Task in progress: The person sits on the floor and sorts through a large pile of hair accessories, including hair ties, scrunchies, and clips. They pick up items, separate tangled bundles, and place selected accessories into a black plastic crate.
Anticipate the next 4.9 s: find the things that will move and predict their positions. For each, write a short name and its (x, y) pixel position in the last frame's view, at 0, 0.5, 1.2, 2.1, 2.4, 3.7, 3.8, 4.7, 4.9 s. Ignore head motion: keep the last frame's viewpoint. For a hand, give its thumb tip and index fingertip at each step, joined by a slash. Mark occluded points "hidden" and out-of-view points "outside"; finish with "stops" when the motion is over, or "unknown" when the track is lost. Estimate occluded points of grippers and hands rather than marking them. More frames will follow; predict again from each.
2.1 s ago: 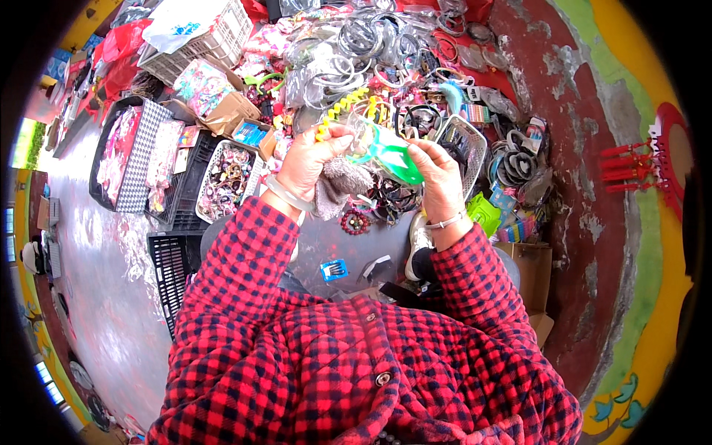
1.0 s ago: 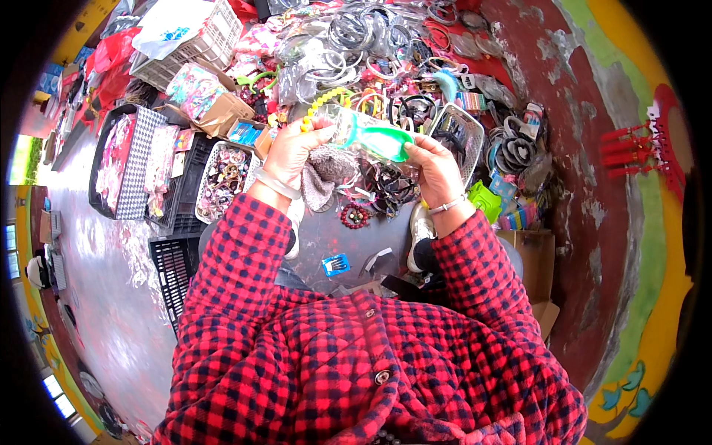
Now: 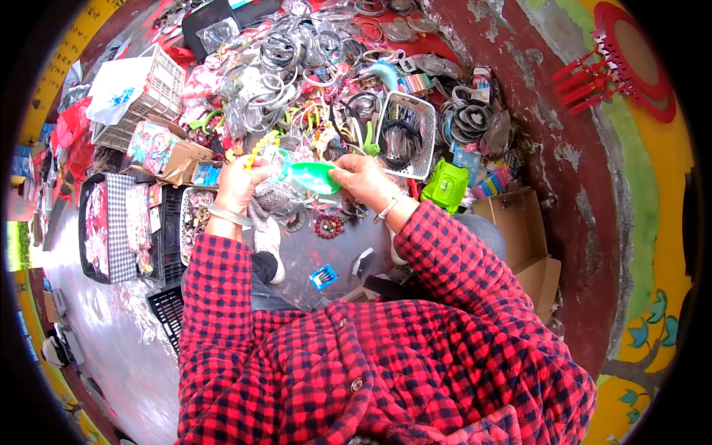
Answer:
green plastic item in clear wrapper: (307, 175) (301, 161) (294, 164) (302, 157) (300, 153) (302, 152) (301, 154) (310, 124) (321, 123)
left hand: (271, 168)/(269, 164) (265, 166)/(264, 160) (261, 158)/(261, 158) (263, 160)/(269, 156) (266, 156)/(267, 157) (260, 152)/(267, 148) (260, 154)/(269, 148) (256, 151)/(263, 154) (255, 152)/(261, 154)
right hand: (332, 174)/(334, 176) (333, 153)/(331, 156) (319, 164)/(315, 160) (338, 148)/(334, 150) (336, 145)/(330, 139) (346, 138)/(336, 146) (345, 139)/(334, 147) (340, 137)/(337, 141) (357, 138)/(351, 140)

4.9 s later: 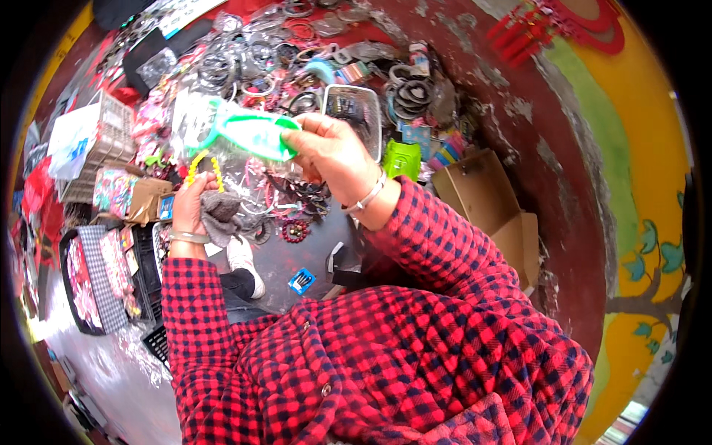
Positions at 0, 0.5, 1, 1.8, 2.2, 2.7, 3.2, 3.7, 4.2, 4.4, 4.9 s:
green plastic item in clear wrapper: (245, 131) (256, 199) (277, 161) (491, 199) (472, 191) stops
bunch of yellow wavy headbands: (204, 166) (210, 163) (232, 147) (226, 158) (223, 161) (197, 166) (180, 180) (211, 161) (219, 164) (226, 165) (210, 149)
grey cleaning cloth: (225, 215) (238, 213) (250, 211) (246, 206) (245, 211) (231, 205) (222, 202) (241, 179) (245, 177) (253, 161) (230, 179)
left hand: (203, 173)/(210, 173) (211, 173)/(220, 178) (229, 161)/(235, 163) (226, 168)/(231, 172) (223, 172)/(228, 176) (195, 173)/(202, 172) (189, 183)/(201, 183) (217, 185)/(221, 176) (221, 190)/(226, 181) (238, 184)/(243, 171) (238, 187)/(243, 168)
right hand: (284, 137)/(280, 140) (289, 185)/(292, 195) (306, 152)/(303, 165) (499, 209)/(494, 212) (479, 209)/(473, 209) (252, 172)/(250, 155) (223, 187)/(221, 177) (243, 168)/(245, 151) (268, 148)/(266, 140) (252, 136)/(240, 135) (233, 162)/(225, 166)

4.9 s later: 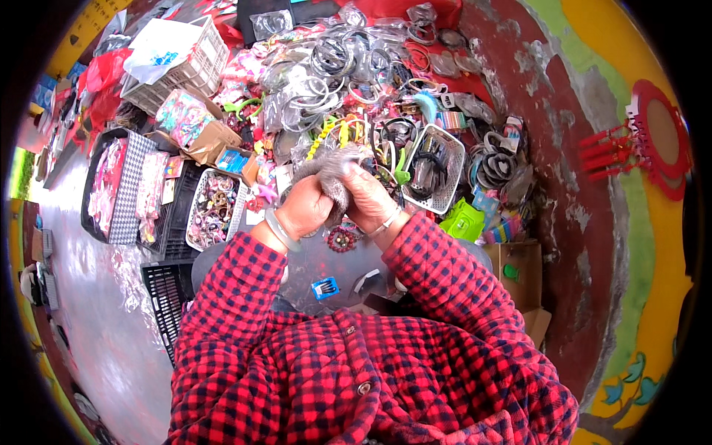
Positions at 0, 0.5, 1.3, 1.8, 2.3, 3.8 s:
bunch of yellow wavy headbands: (323, 137) (344, 150) (339, 140) (345, 149) (340, 146) (307, 152)
grey cleaning cloth: (333, 176) (359, 166) (347, 175) (368, 173) (396, 158) (330, 189)
left hand: (335, 186)/(346, 171) (353, 203)/(360, 197) (335, 181)/(347, 174) (355, 206)/(356, 201) (328, 187)/(330, 183) (318, 160)/(328, 159)
right hand: (345, 163)/(332, 161) (372, 147)/(358, 148) (361, 156)/(347, 152) (385, 146)/(369, 147) (418, 133)/(401, 133) (330, 178)/(326, 184)

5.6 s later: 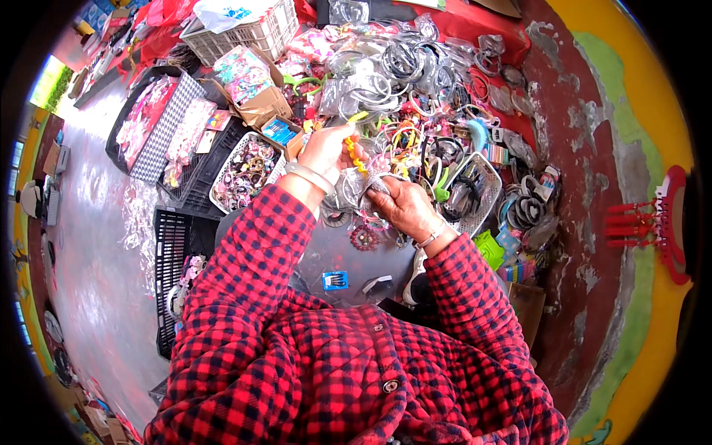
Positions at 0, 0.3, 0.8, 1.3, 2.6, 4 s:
bunch of yellow wavy headbands: (355, 142) (346, 140) (392, 144) (386, 130) (385, 124) (362, 139)
left hand: (350, 125)/(356, 136) (342, 118)/(348, 130) (369, 147)/(376, 156) (355, 126)/(361, 139) (344, 116)/(350, 130) (325, 109)/(333, 122)

